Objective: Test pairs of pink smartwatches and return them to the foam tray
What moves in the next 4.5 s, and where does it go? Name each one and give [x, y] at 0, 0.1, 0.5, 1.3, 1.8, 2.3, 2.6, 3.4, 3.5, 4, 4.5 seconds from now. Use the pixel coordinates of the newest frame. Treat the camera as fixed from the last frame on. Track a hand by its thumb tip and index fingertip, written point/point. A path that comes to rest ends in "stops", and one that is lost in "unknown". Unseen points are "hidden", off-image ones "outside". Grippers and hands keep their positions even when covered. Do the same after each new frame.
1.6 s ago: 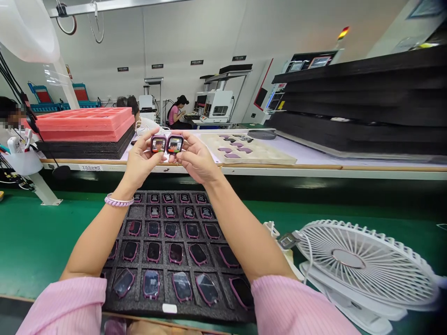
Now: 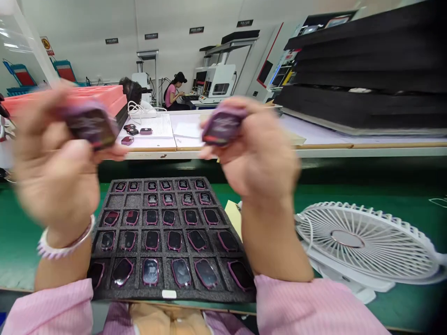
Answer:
pink smartwatch: hidden hidden hidden [132, 198] [116, 198] stops
pink smartwatch: [223, 127] [211, 139] [178, 171] [148, 200] [136, 196] [132, 200] stops
pink smartwatch: [110, 219] [110, 219] [110, 219] [110, 219] [110, 219] [110, 219] [113, 217] [149, 192] [149, 194] [145, 197] [145, 197]
pink smartwatch: [131, 217] [131, 217] [131, 217] [131, 217] [131, 217] [131, 217] [128, 218] [160, 195] stops

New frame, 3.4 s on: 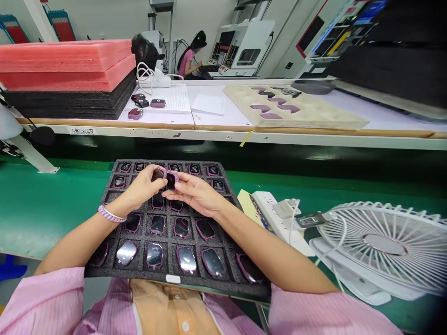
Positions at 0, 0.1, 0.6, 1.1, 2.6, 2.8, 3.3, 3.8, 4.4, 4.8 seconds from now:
pink smartwatch: [158, 176] [157, 178] [153, 182] [153, 181] [154, 182] [154, 182] [154, 182] [154, 180] [163, 181] [165, 182]
left hand: [167, 180]/[164, 174] [166, 182]/[164, 174] [160, 185]/[158, 176] [158, 188]/[158, 177] [160, 189]/[158, 177] [160, 189]/[159, 178] [161, 189]/[159, 178] [163, 186]/[158, 174] [163, 178]/[162, 174] [167, 186]/[162, 178]
right hand: [172, 185]/[165, 174] [173, 187]/[166, 176] [174, 189]/[165, 176] [176, 187]/[165, 178] [180, 189]/[168, 177] [181, 189]/[168, 177] [180, 189]/[167, 179] [177, 185]/[168, 175] [179, 181]/[174, 178] [177, 190]/[174, 178]

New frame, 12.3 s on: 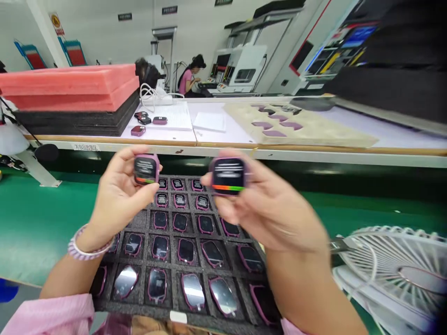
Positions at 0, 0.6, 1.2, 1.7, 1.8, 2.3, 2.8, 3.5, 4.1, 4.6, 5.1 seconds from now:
pink smartwatch: [146, 169] [171, 175] [173, 177] [174, 147] [175, 140] [172, 117] [169, 84] [167, 94] [167, 148] [168, 166] [168, 166]
pink smartwatch: hidden [196, 179] [195, 178] [198, 148] [199, 141] [201, 116] [201, 83] [208, 88] [199, 153] [194, 167] [193, 166]
left hand: [161, 184]/[145, 150] [174, 185]/[170, 162] [172, 181]/[173, 163] [170, 156]/[173, 133] [172, 148]/[174, 125] [167, 130]/[172, 98] [171, 106]/[170, 56] [175, 112]/[168, 68] [179, 162]/[167, 135] [174, 174]/[168, 155] [167, 178]/[167, 154]

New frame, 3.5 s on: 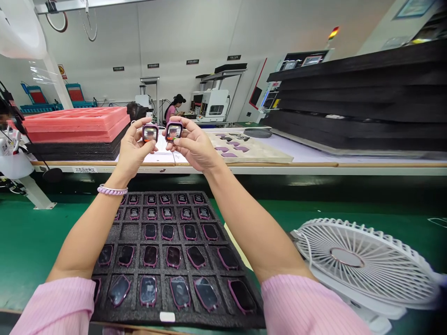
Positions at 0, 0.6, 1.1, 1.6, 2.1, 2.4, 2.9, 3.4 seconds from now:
pink smartwatch: [150, 134] [152, 168] [154, 181] [154, 181] [151, 185] [152, 190] stops
pink smartwatch: [174, 132] [174, 171] [172, 182] [172, 181] [175, 187] [176, 192] stops
left hand: [156, 145]/[150, 120] [160, 178]/[151, 159] [158, 187]/[154, 174] [153, 190]/[153, 173] [159, 190]/[150, 179] [157, 182]/[148, 182] [155, 192]/[152, 182] [155, 194]/[152, 183]
right hand: [172, 144]/[170, 120] [174, 182]/[170, 162] [171, 187]/[168, 174] [174, 191]/[169, 173] [177, 197]/[171, 179] [178, 202]/[172, 184] stops

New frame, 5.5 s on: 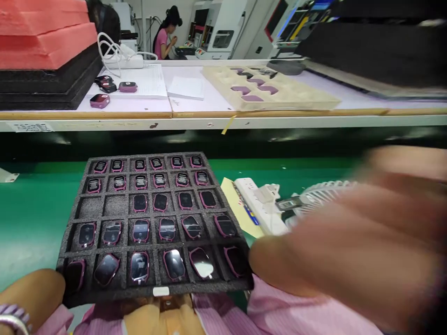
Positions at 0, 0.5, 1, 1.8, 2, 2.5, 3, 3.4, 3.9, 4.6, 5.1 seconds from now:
pink smartwatch: hidden hidden [133, 158] [92, 201] [91, 209] stops
pink smartwatch: hidden hidden [210, 159] [134, 195] [123, 206] hidden hidden hidden hidden hidden hidden
pink smartwatch: [140, 202] [140, 202] [140, 202] [140, 202] [139, 203] [138, 204] [143, 187] [137, 173] [133, 181] [132, 184] [133, 185]
pink smartwatch: [161, 201] [161, 201] [161, 201] [159, 203] [158, 204] [157, 205] [160, 189] [149, 178] [150, 182] stops

